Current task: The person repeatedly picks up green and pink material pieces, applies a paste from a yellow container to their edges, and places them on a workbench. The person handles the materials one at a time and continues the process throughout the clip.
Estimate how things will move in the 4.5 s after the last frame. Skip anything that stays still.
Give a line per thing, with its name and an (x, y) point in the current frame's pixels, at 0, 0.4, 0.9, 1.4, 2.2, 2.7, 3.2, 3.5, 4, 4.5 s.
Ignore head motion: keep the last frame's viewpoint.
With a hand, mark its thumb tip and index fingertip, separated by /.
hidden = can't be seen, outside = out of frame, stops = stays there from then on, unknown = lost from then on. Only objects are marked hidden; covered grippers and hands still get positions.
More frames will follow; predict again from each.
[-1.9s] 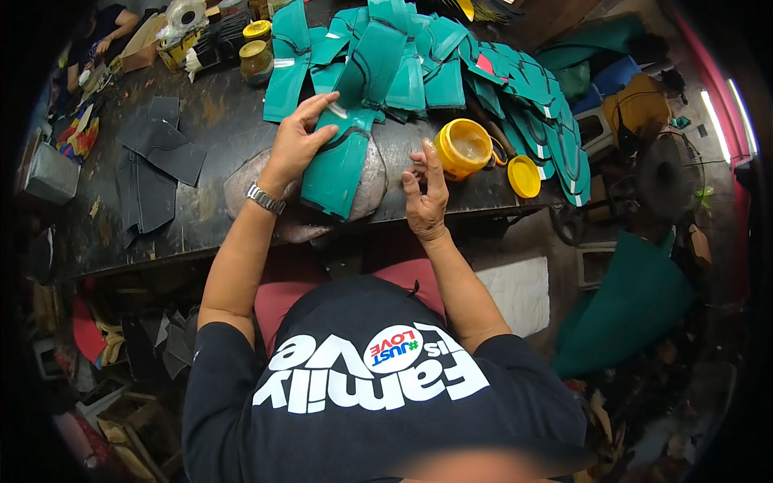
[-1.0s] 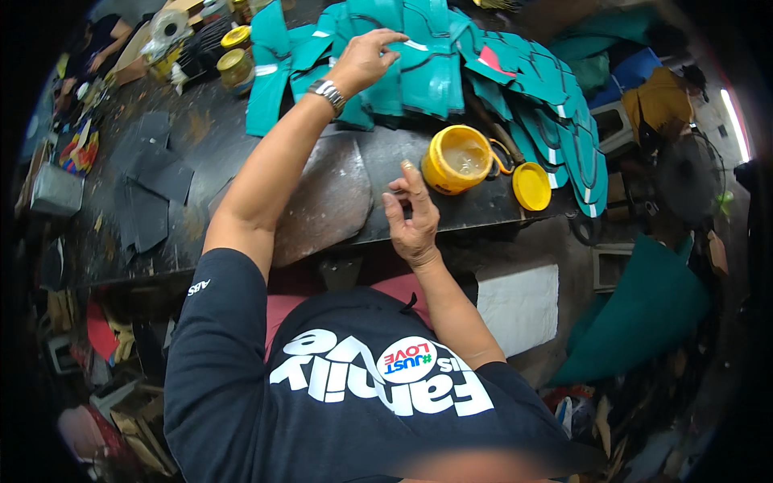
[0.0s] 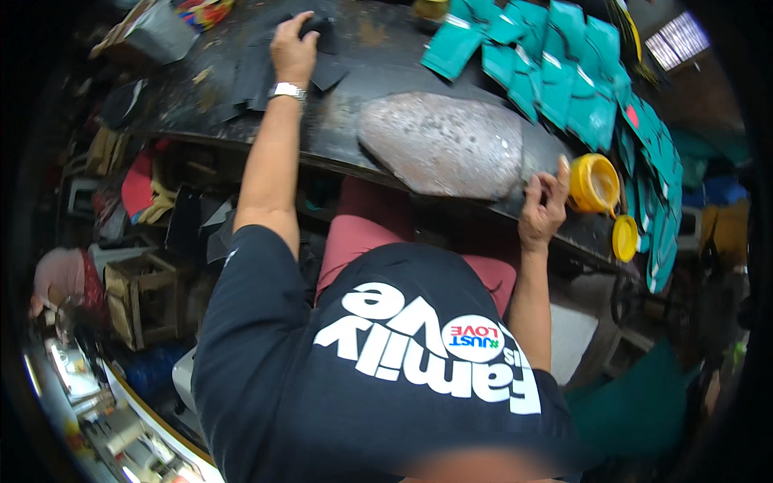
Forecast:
green panel with black backing: (308, 51) (426, 113) (428, 113) (433, 171) (427, 169) (432, 170) stops
left hand: (323, 33)/(310, 8) (394, 91)/(413, 89) (408, 114)/(419, 93) (438, 150)/(477, 114) (441, 148)/(468, 123) (442, 146)/(469, 122) (442, 149)/(465, 127) (440, 152)/(462, 129) (442, 154)/(439, 139) (445, 153)/(439, 143)
right hand: (531, 179)/(561, 158) (584, 190)/(580, 177) (623, 160)/(622, 174) (546, 177)/(525, 175) (483, 163)/(493, 128) (435, 219)/(436, 170) (530, 138)/(511, 129) (470, 145)/(509, 117) (449, 143)/(483, 104) (511, 138)/(502, 115)

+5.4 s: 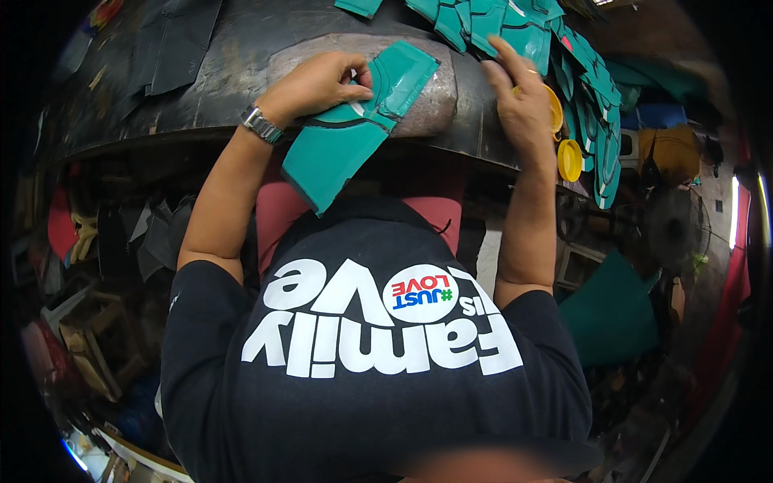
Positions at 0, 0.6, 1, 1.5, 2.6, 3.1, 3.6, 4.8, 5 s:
green panel with black backing: (360, 118) (401, 65) (414, 59) (419, 56) (422, 56) (420, 54) (421, 57) (382, 34) (381, 35)
left hand: (368, 95)/(360, 87) (389, 52)/(398, 35) (401, 56)/(425, 27) (393, 63)/(426, 36) (394, 64)/(429, 37) (396, 65)/(430, 37) (395, 68)/(427, 40) (369, 66)/(373, 13) (369, 71)/(367, 14)
right hand: (489, 69)/(491, 44) (562, 89)/(560, 100) (499, 115)/(492, 142) (403, 107)/(426, 69) (413, 129)/(407, 106) (428, 83)/(439, 62) (394, 117)/(424, 80) (549, 108)/(549, 103) (541, 100)/(548, 105)

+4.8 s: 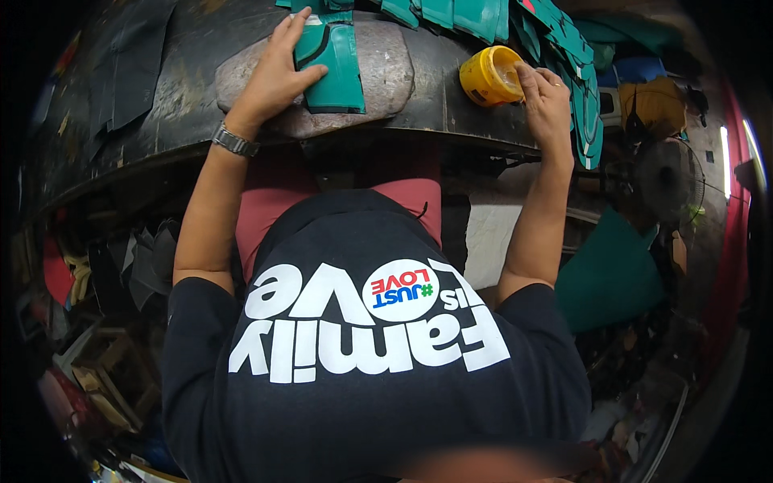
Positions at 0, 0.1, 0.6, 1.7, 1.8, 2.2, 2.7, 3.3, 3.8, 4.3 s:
green panel with black backing: (326, 24) (324, 25) (314, 27) (315, 37) (315, 34) (316, 29) (319, 19) (322, 18) (320, 10) outside
left hand: (318, 59)/(313, 5) (320, 64)/(307, 8) (320, 67)/(294, 18) (311, 61)/(295, 16) (311, 62)/(295, 16) (311, 62)/(295, 17) (312, 57)/(296, 14) (309, 57)/(294, 16) (311, 57)/(296, 14) outside
right hand: (513, 70)/(514, 66) (505, 64)/(515, 69) (492, 80)/(506, 79) (304, 155)/(315, 92) (317, 151)/(326, 94) (311, 154)/(327, 94) (372, 131)/(387, 90) (490, 109)/(489, 78) (516, 111)/(527, 92) (410, 97)/(442, 67)

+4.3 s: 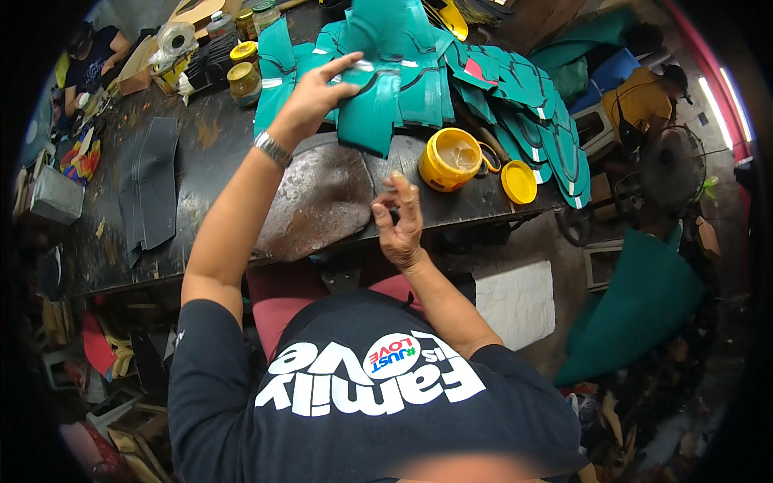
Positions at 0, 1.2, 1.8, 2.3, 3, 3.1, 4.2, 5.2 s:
green panel with black backing: (376, 68) (374, 102) stops
wide green panel with black backing: (151, 181) (152, 180) (161, 170) (297, 231) stops
left hand: (358, 89)/(362, 58) (182, 166)/(152, 146) (140, 159)/(133, 144) (296, 214)/(310, 193) (294, 209)/(303, 177) stops
right hand: (374, 206)/(391, 173) (380, 203)/(398, 170) (378, 198)/(400, 163) (388, 165)/(370, 158) (346, 184)/(366, 143) (348, 185)/(363, 141) (429, 153)/(426, 143) (361, 194)/(357, 184)

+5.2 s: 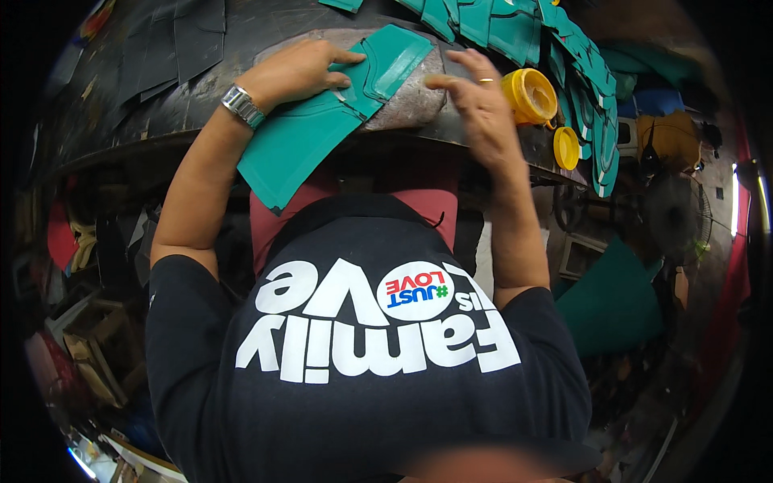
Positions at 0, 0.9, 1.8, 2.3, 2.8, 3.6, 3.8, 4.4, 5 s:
wide green panel with black backing: (339, 106) (341, 110) (337, 134) (338, 134) (336, 134) (349, 104) (401, 64) (428, 52) (426, 50)
left hand: (346, 82)/(363, 55) (347, 80)/(367, 52) (344, 105)/(362, 75) (344, 106)/(357, 76) (343, 107)/(357, 76) (352, 79)/(365, 48) (401, 45)/(407, 30) (405, 55)/(436, 24) (396, 58)/(432, 28)
right hand: (448, 89)/(435, 79) (367, 148)/(354, 114) (382, 83)/(425, 46) (387, 80)/(407, 41) (363, 76)/(387, 34) (550, 89)/(544, 90) (534, 85)/(543, 98) (468, 97)/(452, 90) (412, 98)/(428, 56)

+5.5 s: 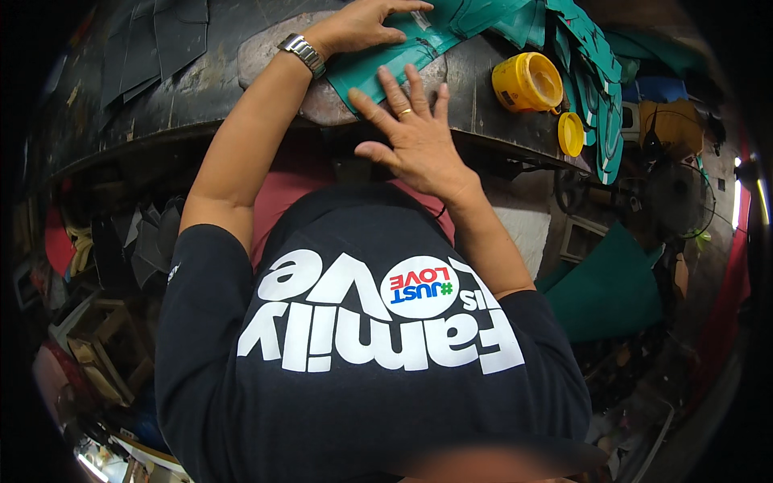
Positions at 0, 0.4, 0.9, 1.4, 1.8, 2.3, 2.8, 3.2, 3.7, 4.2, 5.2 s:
wide green panel with black backing: (423, 29) (413, 18) (344, 11) (322, 20) (320, 16) (316, 6) (324, 7) outside outside outside outside
green panel with black backing: (181, 27) (181, 27) (181, 27) (181, 27) (181, 27) (181, 27) (181, 27) (181, 27) (181, 27) (181, 27) outside
left hand: (397, 39)/(431, 6) (398, 10)/outside (327, 18)/outside (314, 37)/(314, 1) (316, 35)/(315, 0) (322, 33)/outside (315, 36)/outside (309, 30)/outside outside outside outside
right hand: (356, 152)/(352, 96) (456, 117)/(404, 74) (366, 124)/(400, 73) (339, 153)/(364, 85) (382, 119)/(396, 78) (362, 84)/(372, 40) (328, 43)/(339, 6) (412, 41)/(453, 2) (444, 74)/(482, 49) (447, 75)/(481, 50) (557, 85)/(546, 80)

